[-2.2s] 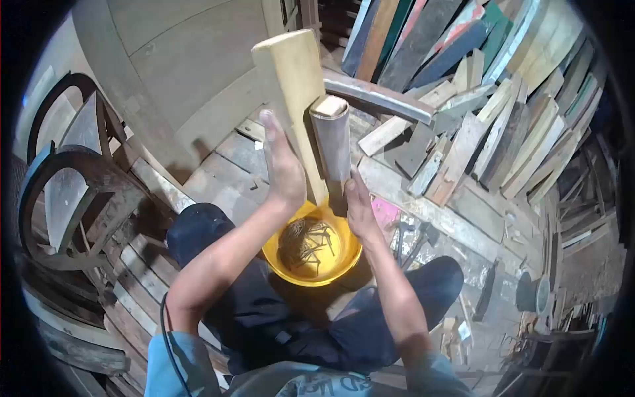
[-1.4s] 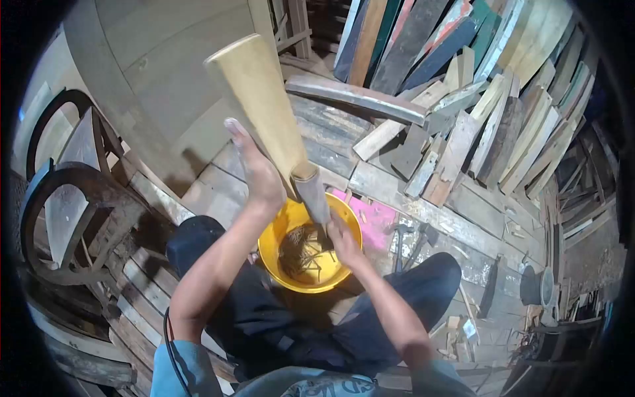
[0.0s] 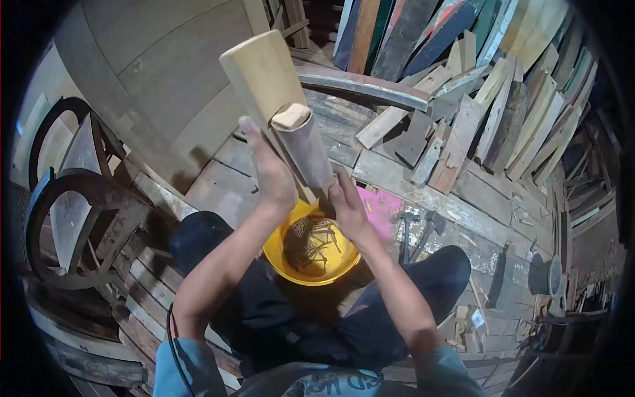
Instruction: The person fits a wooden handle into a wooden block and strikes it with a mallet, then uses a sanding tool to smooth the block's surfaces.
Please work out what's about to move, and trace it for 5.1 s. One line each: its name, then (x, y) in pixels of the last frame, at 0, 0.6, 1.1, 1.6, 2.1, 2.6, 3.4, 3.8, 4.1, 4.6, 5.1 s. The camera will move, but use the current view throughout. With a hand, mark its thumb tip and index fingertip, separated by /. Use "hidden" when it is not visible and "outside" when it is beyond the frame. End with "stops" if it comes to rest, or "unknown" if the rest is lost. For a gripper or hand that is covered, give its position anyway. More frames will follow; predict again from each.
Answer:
pale wooden block: (270, 104) (273, 110) (254, 107) (264, 106) (268, 111) (263, 111) (272, 106) (260, 128) (319, 159) (363, 194) (386, 195)
sandpaper-wrapped sanding stick: (311, 161) (312, 168) (311, 196) (320, 192) (322, 167) (320, 187) (324, 182) (397, 165) (421, 162) (437, 158) (469, 181)
left hand: (219, 126)/(271, 106) (210, 135)/(260, 112) (219, 130)/(277, 117) (221, 119)/(273, 102) (210, 127)/(262, 105) (225, 129)/(273, 107) (211, 117)/(262, 94) (221, 106)/(283, 106) (292, 117)/(338, 151) (355, 161)/(373, 189) (360, 162)/(373, 182)
right hand: (328, 189)/(328, 171) (326, 197)/(328, 180) (326, 218)/(324, 198) (331, 212)/(330, 194) (331, 199)/(328, 189) (336, 208)/(334, 191) (338, 207)/(327, 194) (380, 194)/(355, 190) (373, 184)/(369, 172) (392, 182)/(386, 178) (408, 191)/(412, 179)

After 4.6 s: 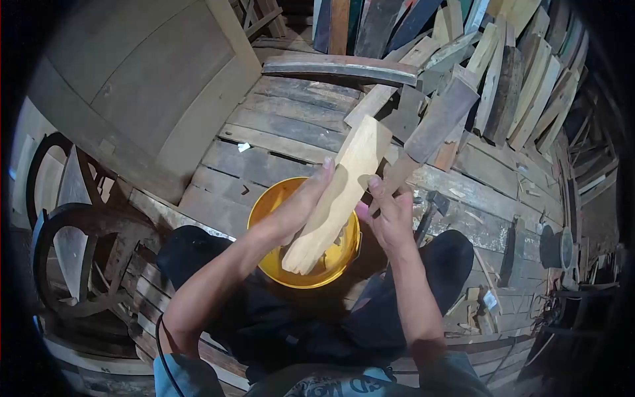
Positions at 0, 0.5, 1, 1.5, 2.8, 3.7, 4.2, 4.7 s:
pale wooden block: (339, 194) (363, 195) (387, 158) (364, 159) (318, 149) (295, 141) (298, 140) (262, 148)
sandpaper-wrapped sanding stick: (425, 142) (464, 169) (466, 174) (452, 177) (440, 173) (410, 177) (413, 178) (366, 170)
left hand: (323, 159)/(353, 185) (325, 162)/(351, 179) (338, 175)/(322, 165) (323, 163)/(305, 156) (256, 124)/(260, 124) (265, 129)/(229, 108) (299, 154)/(229, 114) (219, 116)/(235, 93)
right hand: (372, 176)/(366, 172) (389, 189)/(394, 172) (422, 168)/(419, 165) (401, 174)/(402, 169) (392, 174)/(390, 165) (365, 187)/(360, 179) (367, 189)/(370, 178) (315, 216)/(313, 194)

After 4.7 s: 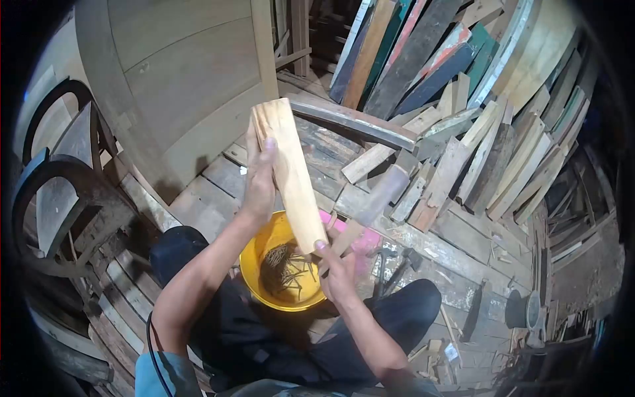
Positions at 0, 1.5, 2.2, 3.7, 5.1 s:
pale wooden block: (293, 177) (244, 137) (213, 142) (245, 151) (253, 161)
sandpaper-wrapped sanding stick: (367, 214) (290, 218) (276, 243) (290, 225) (325, 198)
left hand: (275, 141)/(284, 125) (213, 110)/(246, 105) (167, 112)/(204, 97) (216, 129)/(249, 118) (207, 127)/(240, 118)
right hand: (319, 243)/(318, 226) (296, 255)/(307, 222) (282, 272)/(290, 242) (292, 256)/(302, 225) (323, 233)/(334, 205)

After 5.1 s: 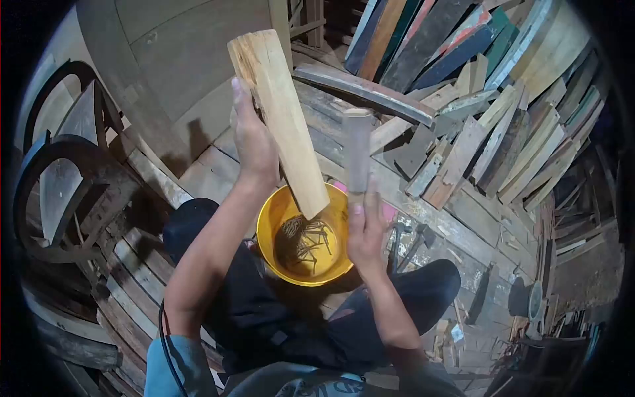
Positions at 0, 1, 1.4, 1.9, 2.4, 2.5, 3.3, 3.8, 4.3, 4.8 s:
pale wooden block: (284, 124) (307, 112) (310, 126) (319, 138) (324, 155) (320, 137) (309, 123) (317, 137) (309, 122) (280, 103)
sandpaper-wrapped sanding stick: (357, 167) (329, 180) (329, 184) (337, 169) (346, 155) (338, 172) (320, 187) (338, 161) (326, 175) (308, 201)
left hand: (233, 86)/(269, 79) (287, 98)/(317, 95) (281, 107)/(300, 95) (299, 110)/(305, 102) (321, 146)/(304, 120) (308, 126)/(304, 110) (286, 96)/(313, 97) (294, 104)/(320, 106) (290, 101)/(311, 98) (242, 72)/(282, 72)
right hand: (354, 204)/(367, 174) (331, 217)/(343, 188) (328, 216)/(340, 188) (330, 211)/(347, 178) (338, 199)/(355, 168) (333, 208)/(350, 177) (320, 226)/(331, 195) (335, 203)/(351, 172) (325, 214)/(337, 185) (316, 237)/(324, 209)

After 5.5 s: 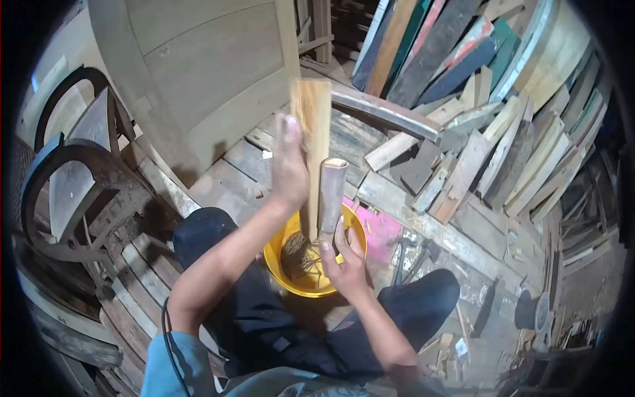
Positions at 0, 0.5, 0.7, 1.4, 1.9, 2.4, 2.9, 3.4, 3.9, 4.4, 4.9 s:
pale wooden block: (315, 154) (337, 177) (316, 153) (304, 149) (289, 142) (338, 183) (327, 151) (331, 159) (309, 132) (287, 108) (299, 136)
sandpaper-wrapped sanding stick: (331, 206) (361, 154) (334, 191) (328, 166) (316, 218) (364, 160) (332, 205) (350, 170) (322, 202) (317, 210) (326, 177)
left hand: (289, 123)/(301, 112) (321, 145)/(315, 126) (292, 114)/(311, 110) (254, 100)/(290, 97) (261, 108)/(292, 108) (319, 147)/(337, 145) (312, 128)/(340, 121) (307, 127)/(326, 127) (283, 99)/(299, 97) (257, 74)/(274, 69) (256, 89)/(276, 84)
right hand: (330, 234)/(342, 209) (343, 208)/(359, 179) (329, 234)/(342, 205) (326, 212)/(339, 175) (321, 245)/(333, 216) (351, 202)/(370, 171) (327, 239)/(343, 210) (343, 210)/(362, 180) (320, 244)/(332, 218) (320, 248)/(329, 220) (333, 220)/(344, 188)

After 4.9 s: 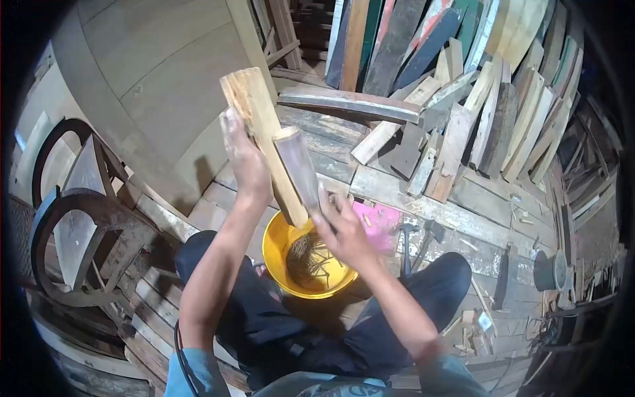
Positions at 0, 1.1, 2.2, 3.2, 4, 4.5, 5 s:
pale wooden block: (267, 147) (294, 164) (328, 181) (341, 161) (320, 151) (320, 156) (325, 139)
sandpaper-wrapped sanding stick: (302, 181) (369, 171) (382, 205) (375, 216) (333, 232) (370, 120) (334, 208)
left hand: (217, 113)/(237, 104) (249, 131)/(287, 127) (318, 153)/(329, 154) (356, 199)/(341, 169) (303, 143)/(310, 150) (305, 144)/(320, 151) (301, 135)/(320, 137)
right hand: (317, 220)/(320, 187) (364, 201)/(377, 174) (339, 233)/(349, 217) (339, 234)/(350, 218) (346, 243)/(355, 220) (379, 156)/(399, 144) (378, 193)/(390, 181)

